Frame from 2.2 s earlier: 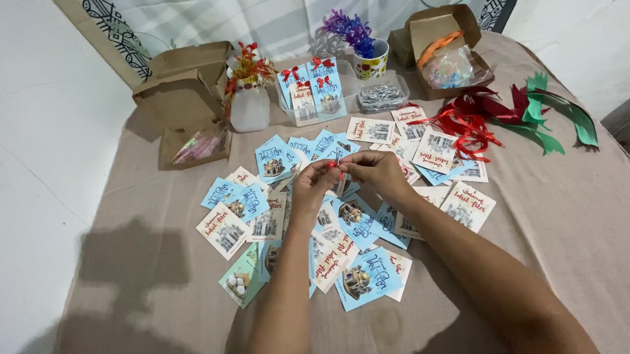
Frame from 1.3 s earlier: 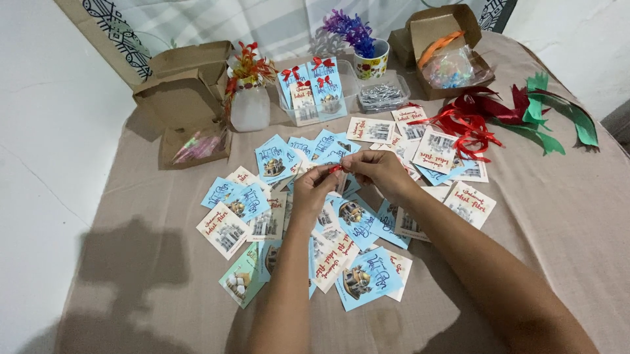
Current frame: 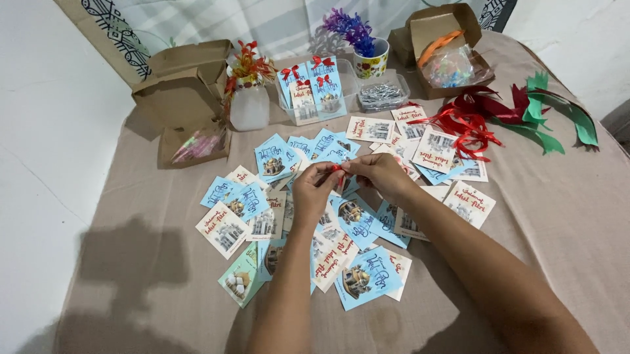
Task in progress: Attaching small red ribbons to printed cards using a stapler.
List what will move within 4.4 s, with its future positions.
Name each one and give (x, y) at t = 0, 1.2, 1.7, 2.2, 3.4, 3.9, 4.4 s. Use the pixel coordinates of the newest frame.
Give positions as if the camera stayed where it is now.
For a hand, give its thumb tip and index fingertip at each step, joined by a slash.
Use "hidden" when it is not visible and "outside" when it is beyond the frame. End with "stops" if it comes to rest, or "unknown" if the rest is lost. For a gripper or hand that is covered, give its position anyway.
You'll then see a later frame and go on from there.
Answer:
right hand: (346, 167)/(343, 170) (348, 160)/(343, 163) (346, 166)/(334, 153) (343, 169)/(336, 162) (348, 166)/(343, 166) (342, 169)/(340, 161) (350, 165)/(346, 168)

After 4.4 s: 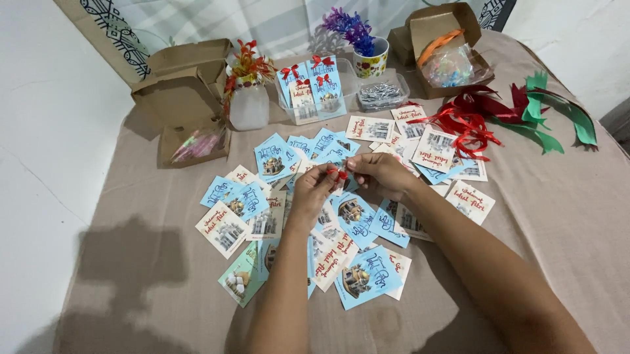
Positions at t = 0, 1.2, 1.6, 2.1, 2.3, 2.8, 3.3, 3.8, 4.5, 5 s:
small red ribbon bow: (340, 174) (336, 159) (335, 161) (336, 163) (337, 164) (341, 163) (342, 162) (332, 164) (333, 165) (331, 175)
left hand: (336, 173)/(339, 169) (331, 166)/(331, 160) (330, 164)/(331, 163) (332, 165)/(333, 164) (333, 166)/(334, 164) (335, 168)/(336, 166) (337, 169)/(339, 166) (333, 165)/(331, 163) (332, 169)/(332, 163) (323, 163)/(323, 157)
right hand: (350, 164)/(346, 167) (345, 161)/(341, 159) (341, 161)/(339, 159) (338, 163)/(335, 156) (340, 166)/(338, 158) (341, 164)/(339, 160) (343, 166)/(341, 163) (338, 168)/(334, 155) (339, 168)/(337, 158) (334, 176)/(331, 168)

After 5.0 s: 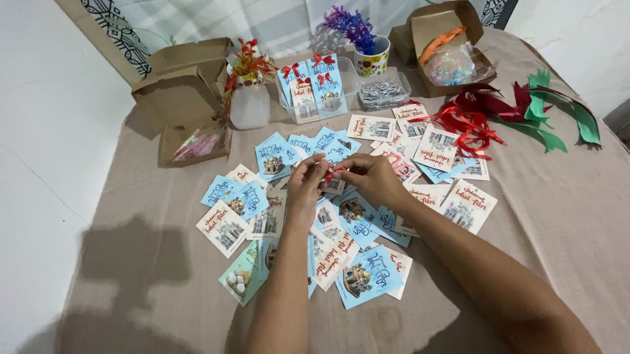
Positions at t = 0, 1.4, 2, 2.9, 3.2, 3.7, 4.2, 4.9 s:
small red ribbon bow: (332, 174) (331, 176) (330, 175) (350, 151) (349, 151) (342, 161) (336, 171) (345, 157)
cream printed greeting card: (332, 182) (332, 182) (332, 182) (326, 177) (326, 177) (333, 172) (331, 167) (325, 172)
left hand: (324, 162)/(324, 157) (325, 163)/(325, 158) (322, 163)/(320, 158) (325, 177)/(301, 160) (327, 179)/(296, 163) (318, 167)/(304, 153) (318, 161)/(319, 158) (307, 165)/(310, 161)
right hand: (335, 175)/(332, 167) (337, 175)/(336, 170) (337, 173)/(336, 168) (354, 152)/(354, 148) (353, 153)/(353, 147) (346, 160)/(345, 155) (338, 168)/(338, 162) (351, 159)/(349, 153)

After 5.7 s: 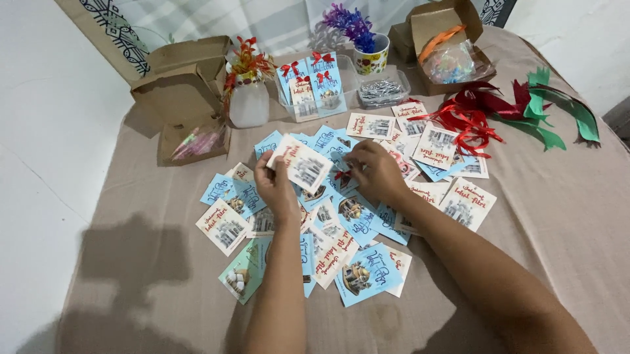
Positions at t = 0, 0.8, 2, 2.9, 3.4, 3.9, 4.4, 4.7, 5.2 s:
cream printed greeting card: (300, 164) (337, 189) (331, 182) (333, 183) (333, 186) (334, 187) (330, 184) stops
left hand: (283, 157)/(274, 153) (331, 166)/(330, 161) (320, 161)/(321, 155) (326, 161)/(328, 158) (327, 162)/(329, 161) (326, 163)/(331, 162) (313, 160)/(324, 165) (313, 162)/(324, 167) (306, 156)/(322, 166)
right hand: (349, 166)/(345, 158) (341, 165)/(337, 157) (339, 165)/(336, 154) (338, 164)/(336, 154) (335, 169)/(333, 160) (338, 170)/(335, 165) (335, 165)/(336, 166) (339, 160)/(338, 166) (335, 169)/(335, 164)

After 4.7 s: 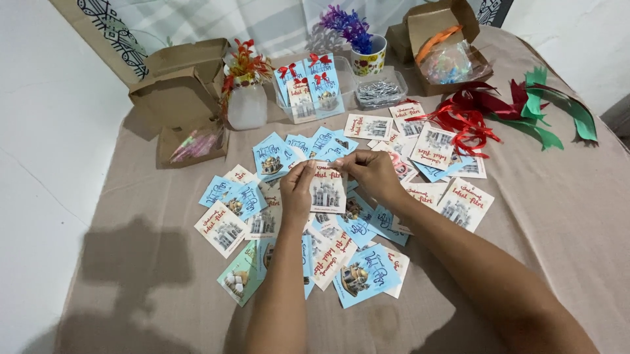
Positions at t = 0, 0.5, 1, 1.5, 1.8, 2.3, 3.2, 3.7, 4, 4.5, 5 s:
cream printed greeting card: (328, 187) (324, 186) (344, 125) (313, 144) (308, 141) (309, 138) (311, 139) (311, 139) (309, 138) (317, 140) (318, 139)
small pink stapler: (398, 163) (398, 163) (398, 163) (398, 163) (398, 163) (390, 163) (389, 160) (378, 151) (358, 169) (340, 183) (339, 179)
left hand: (311, 164)/(322, 168) (304, 157)/(320, 167) (337, 164)/(333, 160) (329, 162)/(329, 170) (323, 165)/(322, 169) (321, 164)/(318, 168) (322, 165)/(318, 165) (322, 165)/(319, 166) (320, 164)/(316, 166) (329, 165)/(324, 165) (329, 163)/(326, 162)
right hand: (336, 162)/(336, 167) (333, 171)/(332, 166) (354, 148)/(354, 148) (354, 150)/(347, 152) (391, 155)/(384, 148) (394, 171)/(384, 160) (391, 171)/(385, 154) (377, 159)/(374, 144) (360, 176)/(350, 167) (338, 189)/(338, 179) (332, 182)/(335, 176)

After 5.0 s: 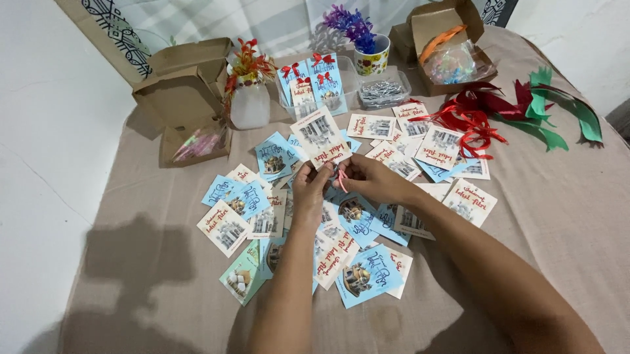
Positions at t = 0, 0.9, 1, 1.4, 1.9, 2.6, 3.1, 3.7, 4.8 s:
cream printed greeting card: (321, 139) (320, 138) (319, 138) (319, 139) (318, 139) (310, 135) (320, 135) (330, 136) (336, 177)
small pink stapler: (342, 179) (342, 180) (342, 180) (343, 180) (342, 179) (378, 144) (386, 150) (403, 146) (403, 146)
left hand: (332, 162)/(328, 161) (332, 163)/(327, 162) (331, 163)/(327, 163) (331, 164)/(327, 163) (334, 165)/(328, 166) (321, 161)/(298, 156) (324, 163)/(316, 159) (329, 166)/(323, 157) (329, 161)/(328, 160)
right hand: (335, 181)/(337, 176) (336, 183)/(335, 175) (336, 184)/(336, 176) (337, 183)/(338, 176) (337, 184)/(338, 176) (374, 153)/(384, 146) (392, 156)/(385, 153) (342, 163)/(341, 157) (343, 158)/(339, 152)

